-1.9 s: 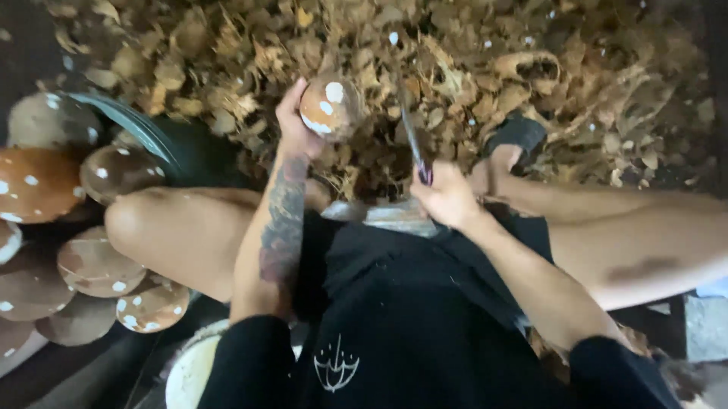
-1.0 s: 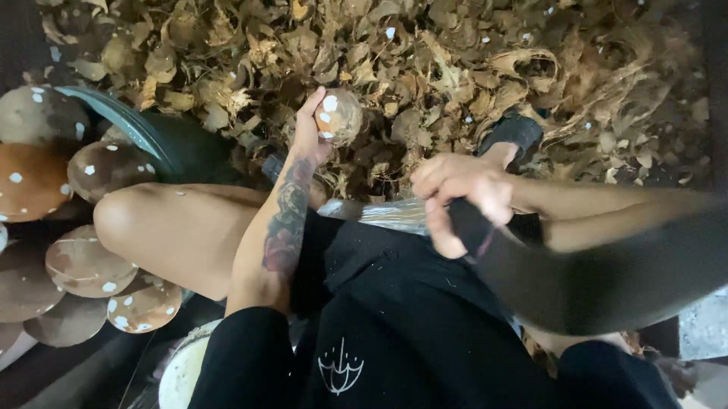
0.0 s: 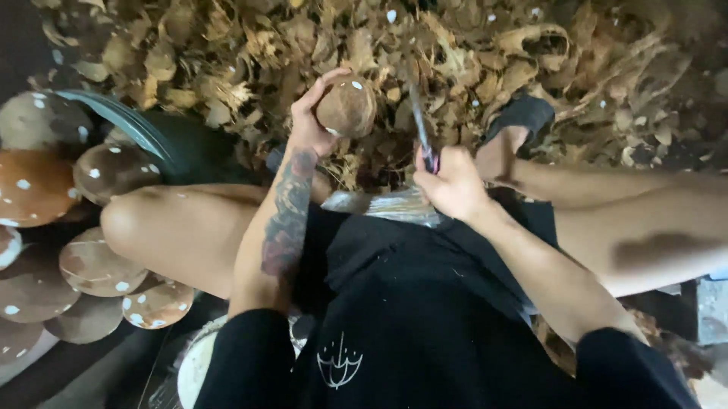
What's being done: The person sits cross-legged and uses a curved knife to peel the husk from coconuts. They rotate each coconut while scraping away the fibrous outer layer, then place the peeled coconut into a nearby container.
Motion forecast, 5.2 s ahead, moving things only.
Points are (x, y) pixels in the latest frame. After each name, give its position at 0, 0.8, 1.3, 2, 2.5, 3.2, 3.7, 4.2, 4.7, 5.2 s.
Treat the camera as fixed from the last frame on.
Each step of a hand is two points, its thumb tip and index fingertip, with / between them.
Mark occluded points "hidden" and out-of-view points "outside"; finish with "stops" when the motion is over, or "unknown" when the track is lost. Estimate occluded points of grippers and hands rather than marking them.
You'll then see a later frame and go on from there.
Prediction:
small peeled coconut: (346, 107) (343, 116) (345, 119) (341, 117) (348, 112) (339, 106) (325, 93) (338, 111) (344, 110) (350, 115)
curved knife: (419, 123) (559, 246) (432, 112) (566, 261) (426, 106) (402, 112) (401, 120) (394, 228) (380, 193) (377, 185)
left hand: (322, 82)/(348, 77) (326, 87)/(338, 92) (326, 87)/(343, 91) (322, 86)/(339, 96) (328, 85)/(339, 86) (315, 78)/(334, 78) (293, 73)/(332, 73) (317, 88)/(332, 90) (324, 80)/(343, 89) (330, 90)/(349, 96)
right hand: (422, 174)/(428, 194) (418, 188)/(421, 194) (418, 182)/(422, 184) (418, 198)/(421, 199) (417, 187)/(426, 198) (403, 176)/(408, 160) (410, 178)/(417, 176) (400, 212)/(400, 192) (401, 200)/(394, 170) (397, 209)/(401, 183)

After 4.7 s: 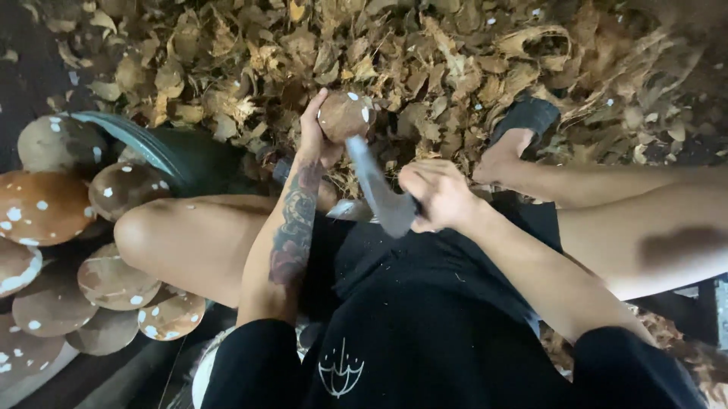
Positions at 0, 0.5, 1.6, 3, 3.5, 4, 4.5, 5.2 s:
small peeled coconut: (346, 116) (352, 121) (350, 117) (340, 117) (346, 117) (336, 111) (249, 121) (231, 124)
curved knife: (383, 199) (378, 191) (380, 140) (416, 123) (393, 135) (425, 111) (427, 66) (430, 31)
left hand: (325, 88)/(345, 95) (331, 98)/(350, 103) (331, 89)/(349, 95) (314, 87)/(342, 92) (322, 82)/(341, 87) (315, 81)/(322, 90) (222, 105)/(232, 135) (246, 105)/(213, 113)
right hand: (405, 205)/(397, 175) (400, 215)/(403, 188) (399, 183)/(403, 173) (412, 157)/(413, 158) (406, 166)/(409, 158) (413, 141)/(421, 136) (430, 113)/(439, 98) (427, 106)/(446, 79)

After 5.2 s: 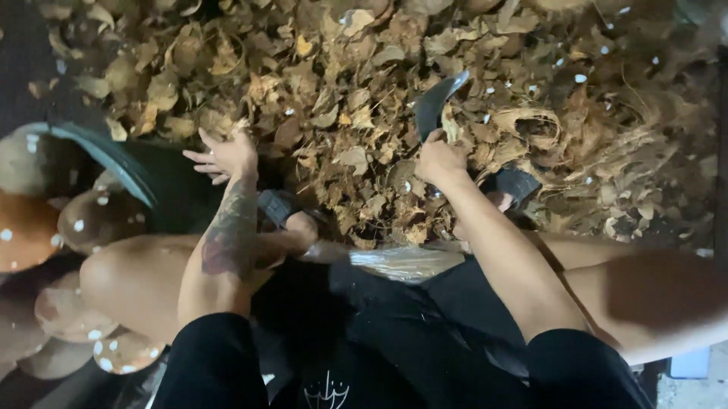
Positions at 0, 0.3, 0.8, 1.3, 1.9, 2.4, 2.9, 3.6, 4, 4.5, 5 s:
large fibrous coconut: hidden hidden outside (483, 55) (349, 183) (351, 183) (352, 202) (347, 190) (343, 211) (340, 209) (343, 165)
bunch of husk fibres: hidden hidden hidden hidden hidden hidden hidden (410, 166) (460, 97) (444, 86) (526, 101)
left hand: (240, 129)/(204, 131) (247, 105)/(217, 101) (311, 190)/(295, 160) (337, 160)/(340, 131) (340, 234)/(343, 129) (349, 240)/(342, 137) (315, 202)/(356, 140) (328, 214)/(354, 139) (308, 232)/(330, 143) (306, 181)/(361, 148) (289, 143)/(350, 125)
right hand: (418, 160)/(440, 135) (465, 96)/(482, 109) (530, 26)/outside (482, 105)/(505, 16) (404, 206)/(344, 196) (378, 153)/(388, 136) (387, 145)/(368, 144) (474, 94)/(422, 163) (569, 38)/(498, 86) (411, 75)/(400, 129) (476, 94)/(447, 103)

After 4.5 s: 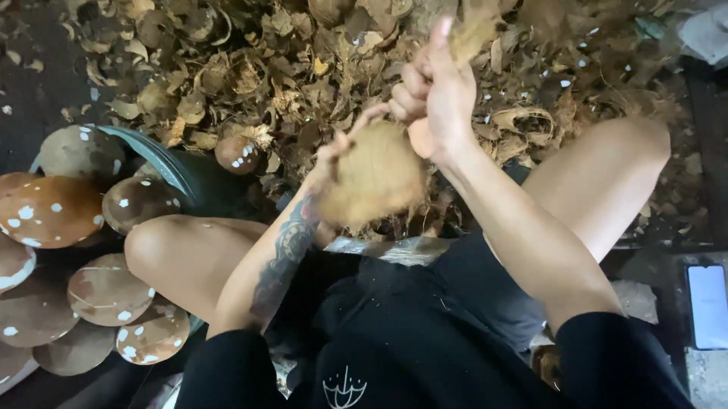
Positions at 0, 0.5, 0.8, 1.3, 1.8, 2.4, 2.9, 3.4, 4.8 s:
large fibrous coconut: (373, 173) (372, 139) (385, 134) (369, 141) (379, 180) (388, 192) (406, 140) (392, 124) (392, 183)
bunch of husk fibres: (469, 40) (541, 38) (420, 133) (455, 75) (356, 108) (421, 90) (418, 57) (416, 31) hidden
left hand: (345, 142)/(390, 117) (327, 115)/(376, 106) (351, 104)/(395, 112) (340, 116)/(389, 127) (363, 176)/(366, 99) (391, 202)/(433, 140) (387, 110)/(409, 108) (380, 128)/(388, 104) (393, 204)/(389, 130)
right hand: (440, 34)/(431, 84) (499, 36)/(472, 54) (429, 117)/(394, 117) (431, 57)/(401, 117) (333, 140)/(342, 141) (396, 74)/(391, 82) unknown

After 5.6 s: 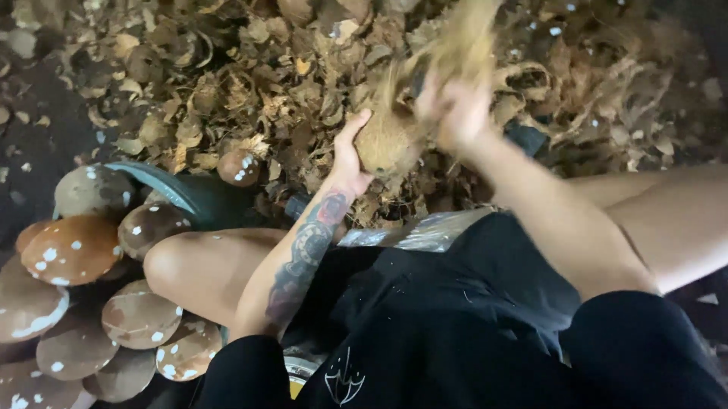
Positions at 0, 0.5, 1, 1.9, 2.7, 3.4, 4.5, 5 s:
curved knife: (434, 88) (434, 88) (434, 88) (434, 88) (444, 79) (397, 167) (421, 186) (443, 222)
large fibrous coconut: (389, 139) (397, 80) (464, 27) (330, 98) (325, 134) (344, 143) (341, 141) (347, 147)
bunch of husk fibres: (466, 43) (536, 43) (591, 43) hidden hidden hidden hidden hidden
left hand: (367, 111)/(384, 113) (367, 49)/(388, 48) outside (276, 82)/(313, 62) (284, 122)/(311, 111) (312, 126)/(331, 120) (304, 129)/(331, 121) (315, 126)/(334, 122)

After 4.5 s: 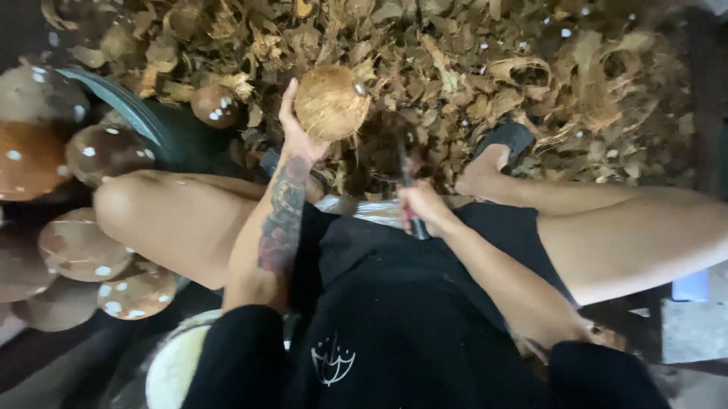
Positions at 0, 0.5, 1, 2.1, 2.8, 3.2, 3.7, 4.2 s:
curved knife: (405, 165) (420, 205) (429, 236) (554, 279) (382, 139) (559, 228) (465, 113) (432, 119)
left hand: (293, 80)/(324, 78) (305, 80)/(327, 80) (309, 85)/(322, 86) (301, 90)/(329, 89) (292, 85)/(323, 84) (304, 81)/(330, 84) (312, 85)/(338, 89) (305, 85)/(336, 85)
right hand: (399, 199)/(407, 207) (392, 198)/(403, 207) (388, 206)/(397, 203) (420, 210)/(418, 212) (391, 198)/(395, 202) (414, 193)/(419, 194) (412, 188)/(415, 195) (414, 182)/(423, 185)

